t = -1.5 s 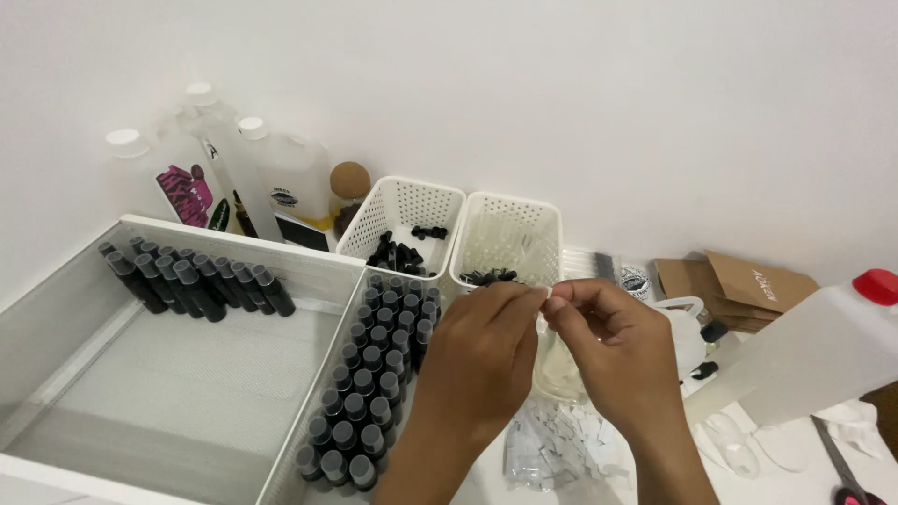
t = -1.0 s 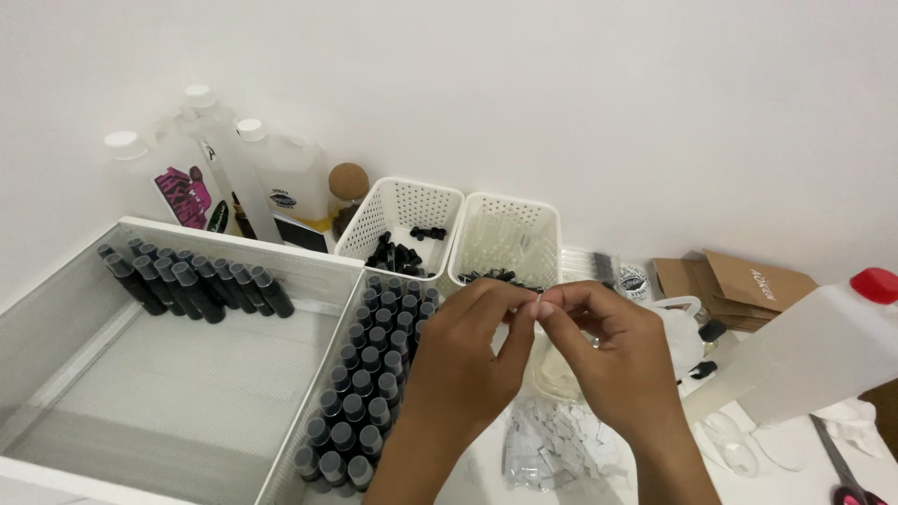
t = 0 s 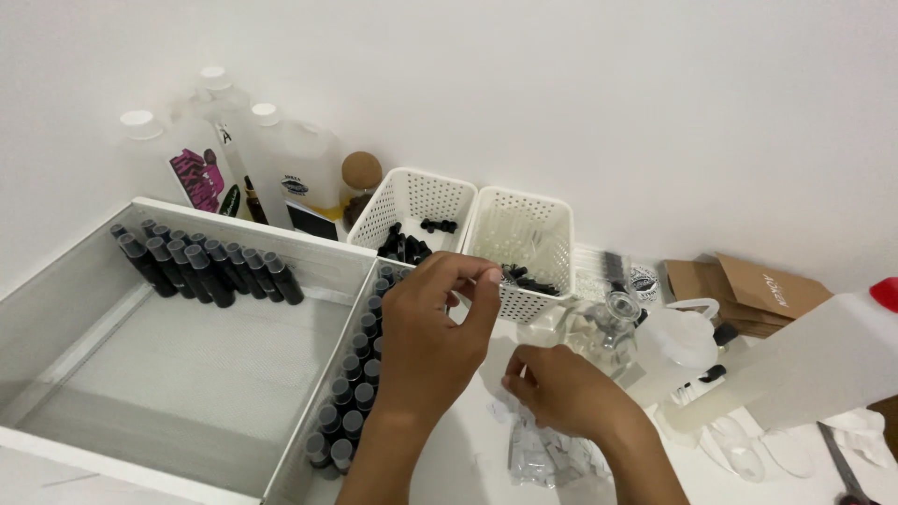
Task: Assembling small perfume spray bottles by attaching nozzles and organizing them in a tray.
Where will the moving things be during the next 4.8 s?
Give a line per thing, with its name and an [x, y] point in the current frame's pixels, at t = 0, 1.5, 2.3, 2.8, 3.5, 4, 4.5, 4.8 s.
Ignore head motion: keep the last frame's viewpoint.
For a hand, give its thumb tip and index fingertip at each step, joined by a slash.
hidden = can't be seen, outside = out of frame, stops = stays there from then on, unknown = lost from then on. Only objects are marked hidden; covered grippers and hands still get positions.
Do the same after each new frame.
black spray bottle with clear cap: hidden hidden hidden [534, 262] [498, 261] [533, 265] [536, 272] [544, 269]
small clear logo sticker: [495, 275] [571, 293] [588, 261] [626, 231] [576, 276] [557, 282] [546, 289] [548, 291]
left hand: [492, 275]/[493, 287] [519, 301]/[533, 279] [452, 326]/[445, 315] [521, 284]/[493, 241] [475, 266]/[501, 252] [521, 273]/[534, 254] [526, 305]/[537, 265] [537, 313]/[544, 263]
right hand: [509, 377]/[513, 393] [587, 292]/[577, 303] [578, 301]/[593, 265] [534, 305]/[615, 237] [595, 281]/[580, 287] [578, 285]/[563, 287] [563, 290]/[555, 304] [567, 290]/[559, 301]

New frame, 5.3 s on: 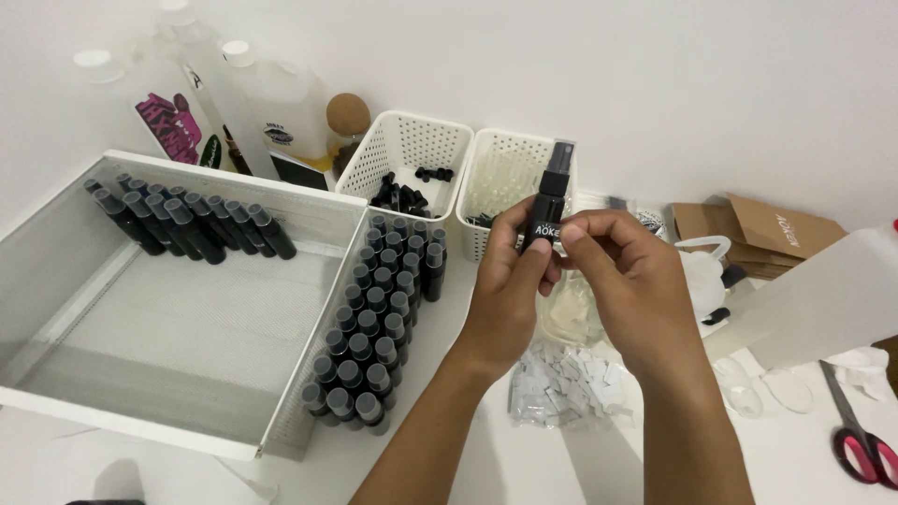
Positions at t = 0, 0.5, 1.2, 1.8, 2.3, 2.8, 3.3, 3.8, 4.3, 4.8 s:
small clear logo sticker: [547, 231] [544, 231] [544, 232] [540, 231] [535, 231] [528, 226] [527, 229] [527, 231] [528, 234] [532, 238]
left hand: [545, 245]/[547, 202] [544, 241]/[545, 203] [544, 241]/[545, 205] [543, 237]/[545, 204] [530, 242]/[535, 211] [525, 233]/[531, 203] [529, 234]/[538, 206] [530, 238]/[536, 210] [528, 239]/[546, 210] [515, 224]/[534, 217]
right hand: [567, 232]/[562, 248] [561, 232]/[559, 250] [562, 232]/[560, 250] [560, 233]/[557, 245] [551, 231]/[548, 235] [548, 224]/[544, 228] [549, 226]/[543, 227] [544, 229]/[539, 227] [547, 232]/[542, 221] [547, 233]/[541, 217]

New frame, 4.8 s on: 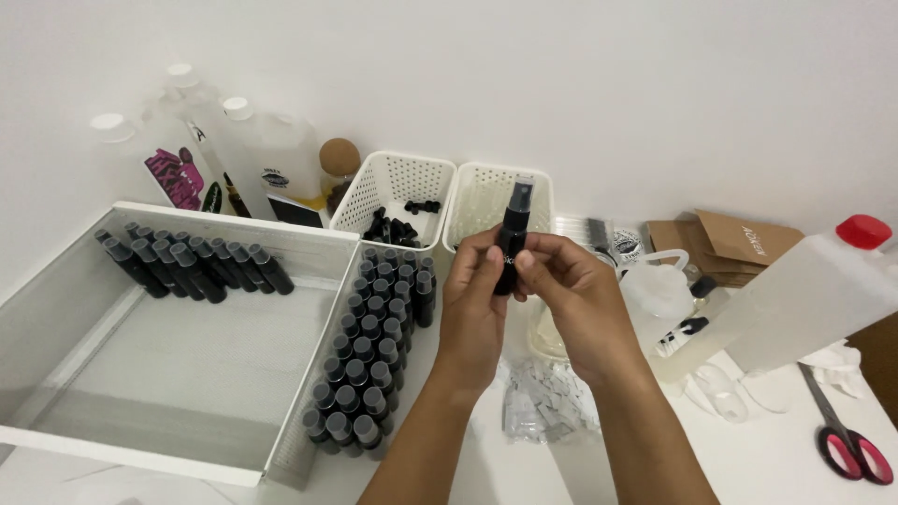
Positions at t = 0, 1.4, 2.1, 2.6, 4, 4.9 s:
black spray bottle with clear cap: [512, 237] [516, 241] [528, 254] [223, 258] [211, 278] [202, 289]
left hand: [492, 248]/[510, 241] [489, 250]/[509, 245] [546, 266]/[521, 239] [223, 265]/[213, 212] [194, 273]/[191, 247] [405, 373]/[396, 367]
right hand: [520, 254]/[515, 240] [500, 260]/[508, 250] [515, 275]/[531, 268] [592, 256]/[586, 233] [587, 266]/[579, 246] [605, 390]/[595, 387]

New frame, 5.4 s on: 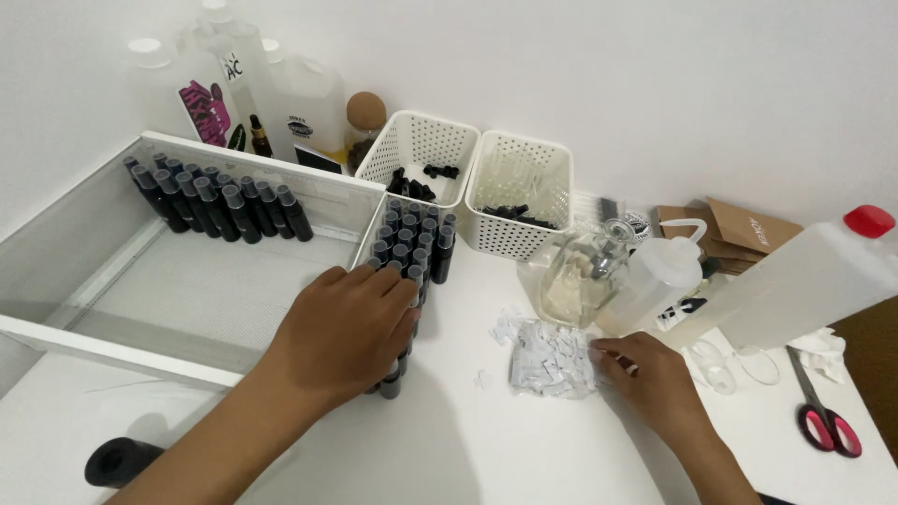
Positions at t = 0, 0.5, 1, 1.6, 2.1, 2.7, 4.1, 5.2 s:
small clear logo sticker: hidden hidden hidden [594, 347] [609, 314] [587, 241] [574, 176] [579, 189]
left hand: [409, 311]/[399, 310] [410, 310]/[396, 315] [404, 313]/[391, 319] [412, 316]/[397, 320] [518, 329]/[521, 316] [576, 237]/[581, 238] [545, 201]/[573, 175] [566, 198]/[575, 187]
right hand: [601, 360]/[594, 347] [597, 354]/[592, 352] [588, 352]/[593, 353] [601, 353]/[594, 362] [622, 322]/[614, 311] [598, 249]/[594, 236] [578, 186]/[577, 186] [586, 199]/[583, 197]

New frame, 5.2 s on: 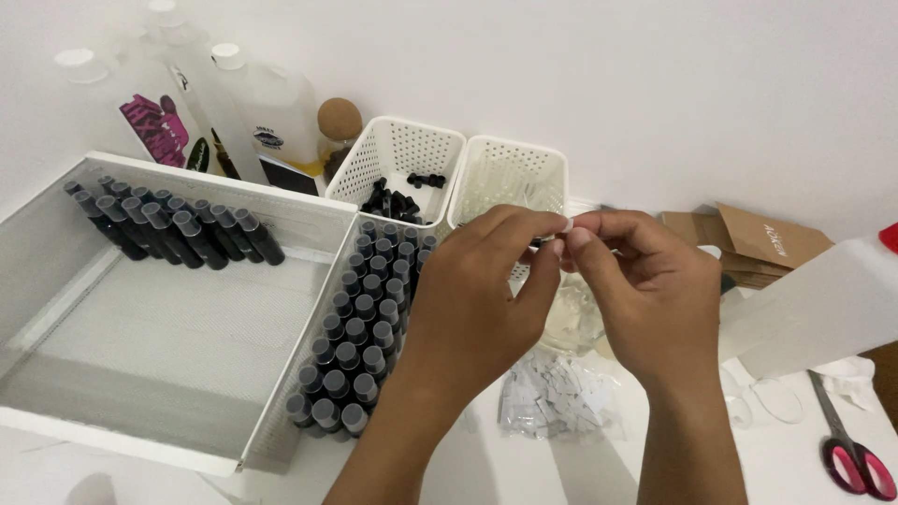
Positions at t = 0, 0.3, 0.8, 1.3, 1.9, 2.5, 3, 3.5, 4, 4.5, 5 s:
left hand: [551, 242]/[563, 228] [555, 244]/[562, 236] [550, 249]/[568, 232] [540, 240]/[553, 228] [539, 244]/[556, 227] [543, 254]/[566, 225] [545, 245]/[554, 244] [545, 239]/[556, 225] [545, 241]/[557, 230] [543, 237]/[549, 245] [546, 241]/[553, 231]
right hand: [578, 234]/[575, 232] [577, 239]/[575, 239] [582, 233]/[576, 236] [565, 235]/[561, 235] [571, 233]/[567, 229] [573, 229]/[567, 229] [575, 233]/[565, 234] stops

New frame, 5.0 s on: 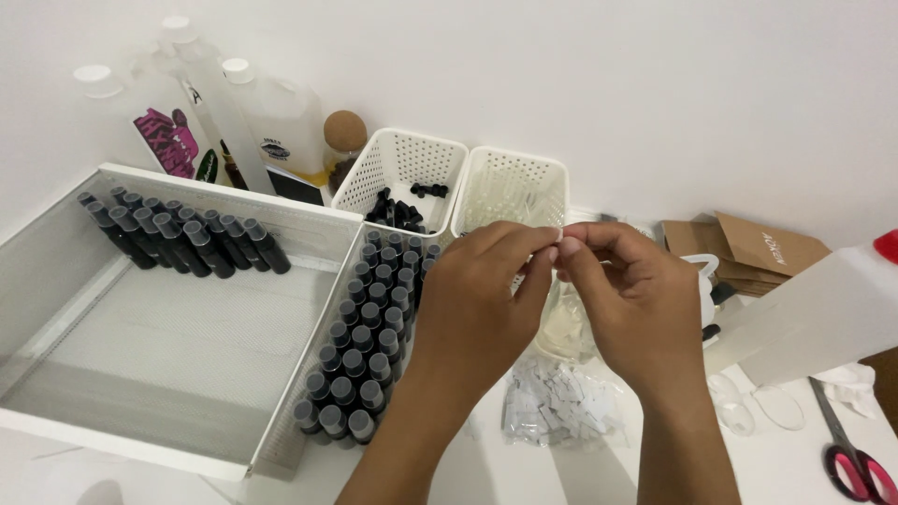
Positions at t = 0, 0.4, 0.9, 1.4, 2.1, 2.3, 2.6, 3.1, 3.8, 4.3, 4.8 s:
small clear logo sticker: [560, 236] [556, 241] [527, 244] [485, 224] [467, 234] [468, 236] [515, 245] [542, 248] [554, 244] [567, 247] [546, 250]
white sticker backing scrap: hidden hidden [544, 247] [505, 348] [495, 353] hidden hidden hidden hidden hidden hidden
left hand: [548, 251]/[554, 240] [550, 249]/[552, 243] [515, 244]/[509, 254] [474, 222]/[477, 236] [482, 225]/[482, 238] [484, 228]/[481, 236] [503, 232]/[499, 240] [529, 239]/[522, 257] [546, 249]/[531, 274] [548, 247]/[538, 216] [533, 236]/[532, 254]
right hand: [569, 244]/[561, 243] [565, 246]/[561, 250] [567, 255]/[566, 264] [521, 340]/[520, 362] [500, 336]/[498, 353] [517, 271]/[513, 281] [541, 256]/[524, 257] [555, 246]/[542, 269] [561, 245]/[549, 271] [582, 245]/[573, 260] [565, 251]/[559, 259]

